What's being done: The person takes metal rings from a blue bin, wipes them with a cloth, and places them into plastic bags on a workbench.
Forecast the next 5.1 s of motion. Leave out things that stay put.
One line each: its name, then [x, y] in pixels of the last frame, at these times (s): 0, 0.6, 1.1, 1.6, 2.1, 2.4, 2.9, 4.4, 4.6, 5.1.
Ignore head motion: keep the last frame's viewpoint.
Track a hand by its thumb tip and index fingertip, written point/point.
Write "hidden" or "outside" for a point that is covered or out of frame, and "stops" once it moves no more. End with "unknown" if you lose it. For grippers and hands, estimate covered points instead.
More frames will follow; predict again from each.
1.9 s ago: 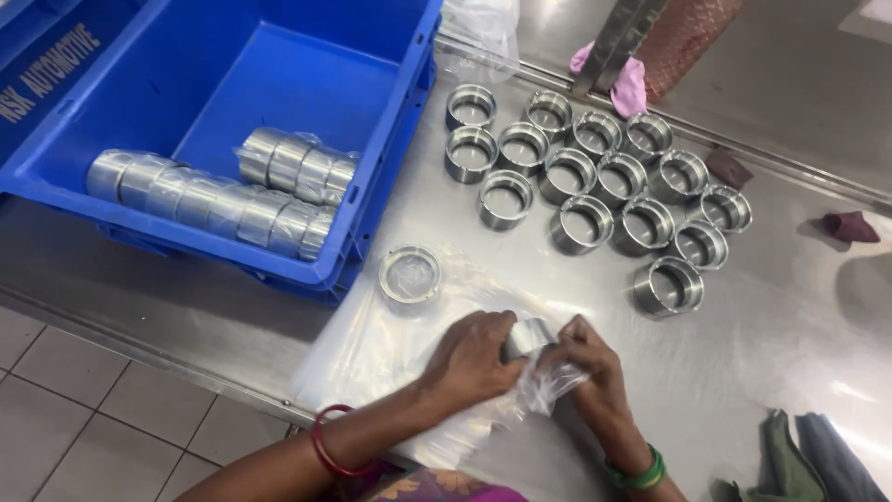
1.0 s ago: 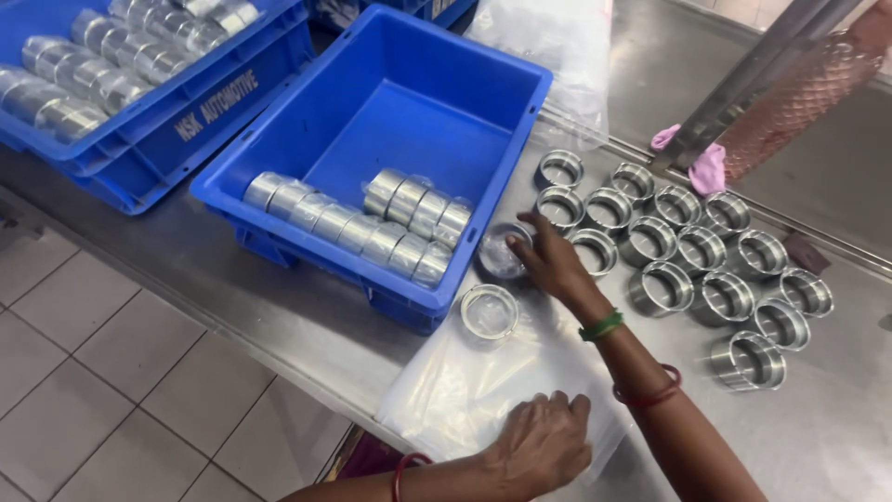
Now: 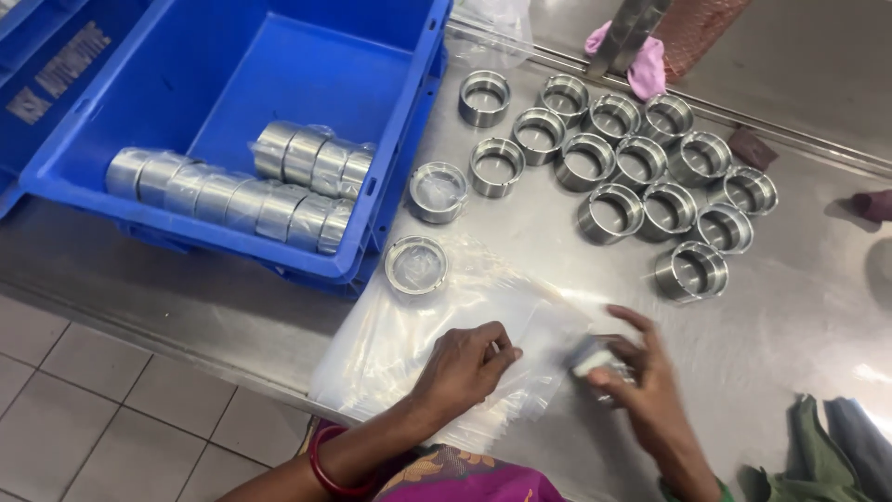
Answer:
metal ring: [596, 363] [553, 359] [548, 325] [578, 293] [485, 227] stops
metal ring: [496, 166] [496, 166] [496, 166] [496, 166] [503, 156] [572, 254] [530, 359] [575, 304] [543, 232] [441, 173]
left hand: [517, 354]/[502, 355] [549, 336]/[531, 341] [522, 332]/[517, 308] [549, 412]/[544, 346] [511, 366]/[508, 361] [523, 369]/[502, 351] [505, 334]/[497, 344] [572, 398]/[566, 325] [554, 424]/[575, 365] [533, 392]/[515, 386]
right hand: [586, 361]/[616, 307] [518, 384]/[537, 330] [566, 379]/[548, 351] [584, 280]/[585, 276] [476, 168]/[481, 137] [551, 277]/[561, 228] [522, 370]/[535, 317] [574, 287]/[590, 272] [543, 203]/[553, 194] [492, 155]/[509, 132]

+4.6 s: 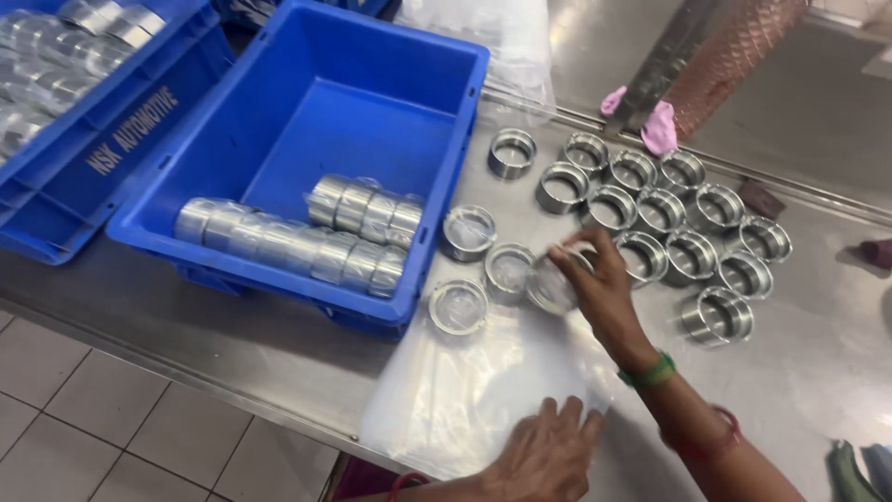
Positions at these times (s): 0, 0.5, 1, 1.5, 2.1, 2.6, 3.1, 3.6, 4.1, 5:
metal ring: [557, 282] [458, 230] stops
metal ring: [640, 259] [640, 259] [656, 340] [589, 398] [582, 394] [537, 391] [576, 370] [504, 268] stops
metal ring: [716, 317] [716, 317] [716, 317] [716, 317] [716, 317] [716, 317] [716, 317] [716, 317] [689, 402] [549, 404]
left hand: [578, 474]/[594, 411] [554, 441]/[536, 434] [547, 402]/[538, 404] [541, 402]/[534, 402] [564, 365]/[546, 373] [518, 423]/[513, 382] [578, 427]/[561, 379] [541, 445]/[557, 424] [539, 442]/[521, 423] [515, 406]/[503, 409]
right hand: [554, 254]/[562, 245] [501, 210]/[515, 188] [607, 352]/[639, 298] [565, 410]/[586, 344] [552, 423]/[576, 355] [567, 420]/[556, 409] [563, 373]/[575, 342] [515, 256]/[532, 268] [637, 419]/[677, 363] [538, 417]/[553, 366]

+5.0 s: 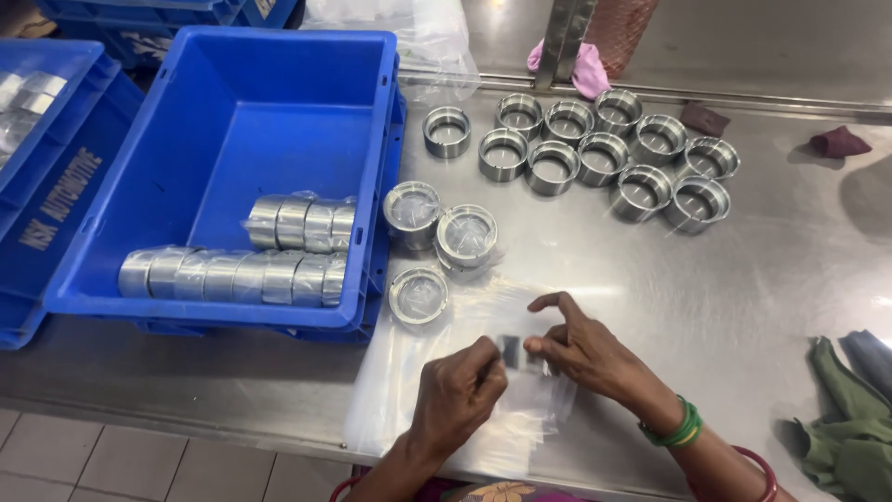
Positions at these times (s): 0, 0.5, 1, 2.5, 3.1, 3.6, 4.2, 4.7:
metal ring: [519, 351] [554, 378] [537, 344] [499, 237] stops
metal ring: [552, 167] [552, 167] [552, 167] [612, 266] [611, 307] [530, 364] [504, 380] [540, 368]
left hand: [497, 362]/[487, 368] [535, 375]/[532, 360] [530, 369]/[510, 337] [546, 430]/[525, 399] [523, 398]/[516, 400] [503, 367]/[495, 378] [508, 419]/[495, 345] [554, 395]/[521, 353]
right hand: [526, 368]/[535, 317] [536, 384]/[530, 342] [557, 375]/[547, 360] [576, 286]/[594, 228] [596, 312]/[607, 267] [543, 333]/[548, 334] [545, 380]/[531, 361] [546, 404]/[545, 362]

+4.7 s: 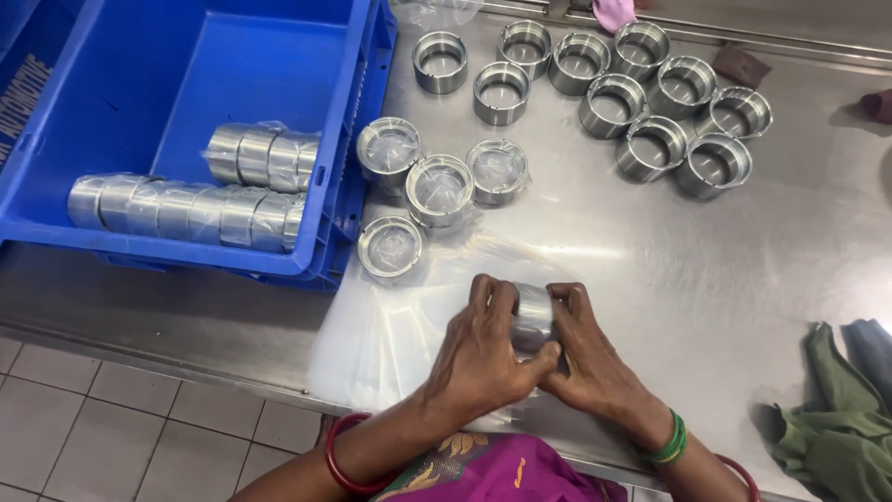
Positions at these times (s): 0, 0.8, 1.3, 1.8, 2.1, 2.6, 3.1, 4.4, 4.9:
metal ring: [530, 317] [494, 131] [488, 141] stops
metal ring: [651, 148] [651, 148] [630, 170] [599, 264] [525, 330] [527, 331] [499, 328] [560, 192] [560, 192]
metal ring: [714, 165] [714, 165] [714, 165] [714, 165] [714, 165] [714, 165] [714, 165] [714, 165] [641, 254]
left hand: [542, 344]/[512, 299] [536, 386]/[545, 353] [507, 360]/[492, 356] [514, 359]/[483, 352] [499, 320]/[497, 337] [535, 294]/[514, 319] [486, 364]/[476, 318] [508, 370]/[511, 345] [522, 367]/[496, 357]
right hand: [534, 352]/[537, 309] [503, 111]/[524, 100] [591, 196]/[638, 133] [586, 283]/[600, 220] [528, 343]/[533, 298] [519, 349]/[528, 290] [531, 338]/[525, 336] [589, 151]/[609, 142] [602, 272]/[635, 216]

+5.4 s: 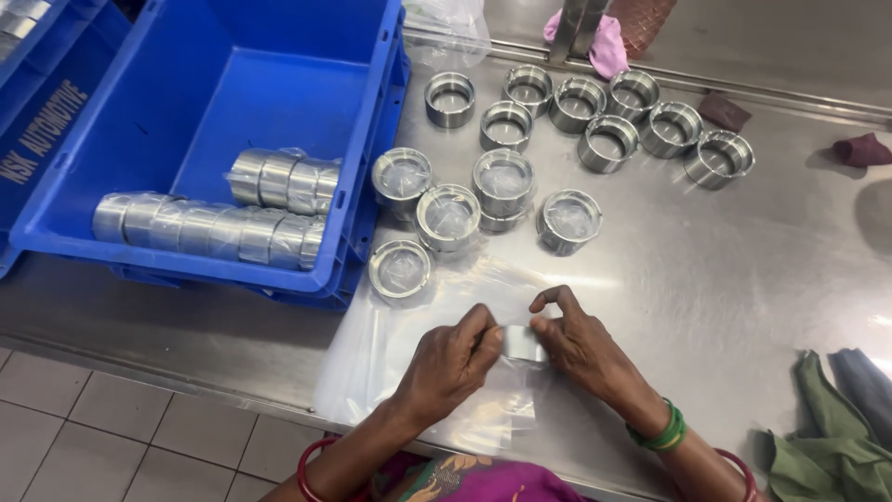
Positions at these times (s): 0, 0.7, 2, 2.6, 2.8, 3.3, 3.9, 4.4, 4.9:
metal ring: [569, 222] [569, 222] [569, 222] [573, 229] [576, 227] [551, 206] stops
metal ring: [521, 344] [500, 351] [559, 217] [585, 197] [590, 202] [555, 172] stops
metal ring: [608, 144] [608, 144] [608, 144] [608, 144] [608, 144] [607, 126] [652, 267] [569, 363] [570, 344]
metal ring: [577, 105] [577, 105] [577, 105] [577, 105] [577, 105] [577, 105] [633, 216] [648, 268] [648, 268]
left hand: [497, 328]/[486, 341] [483, 388]/[483, 330] [529, 386]/[527, 363] [521, 388]/[507, 386] [522, 380]/[517, 378] [523, 393]/[510, 371] [553, 368]/[542, 365] [541, 346]/[537, 349] [568, 347]/[551, 369]
right hand: [533, 327]/[541, 313] [533, 364]/[530, 357] [550, 185]/[568, 178] [591, 173]/[604, 160] [559, 259]/[608, 153] [597, 141]/[591, 92] [613, 275]/[648, 226] [572, 361]/[572, 320] [527, 381]/[538, 326]

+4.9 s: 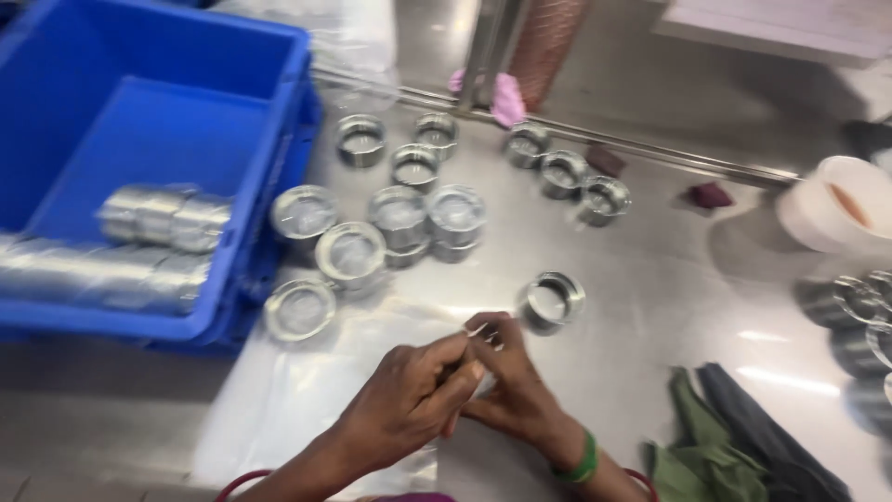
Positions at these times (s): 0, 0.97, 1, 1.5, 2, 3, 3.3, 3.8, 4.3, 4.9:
metal ring: [477, 365] [476, 344] [476, 341] [564, 313] [579, 270] [518, 199] stops
metal ring: [551, 301] [551, 301] [551, 301] [551, 301] [551, 301] [559, 306] [562, 326] [497, 375] [510, 377] [477, 359]
left hand: [478, 369]/[464, 392] [483, 381]/[465, 344] [479, 383]/[460, 340] [423, 412]/[419, 394] [458, 464]/[448, 423] [458, 409]/[453, 406] [470, 402]/[452, 401] [446, 361]/[446, 373] [495, 358]/[481, 369] [444, 373]/[446, 345]
right hand: [445, 408]/[454, 352] [451, 367]/[482, 323] [455, 361]/[483, 320] [570, 284]/[568, 279] [586, 248]/[591, 240] [524, 339]/[538, 273] [526, 348]/[550, 292] [488, 369]/[498, 347] [476, 379]/[490, 346] [489, 376]/[491, 378]

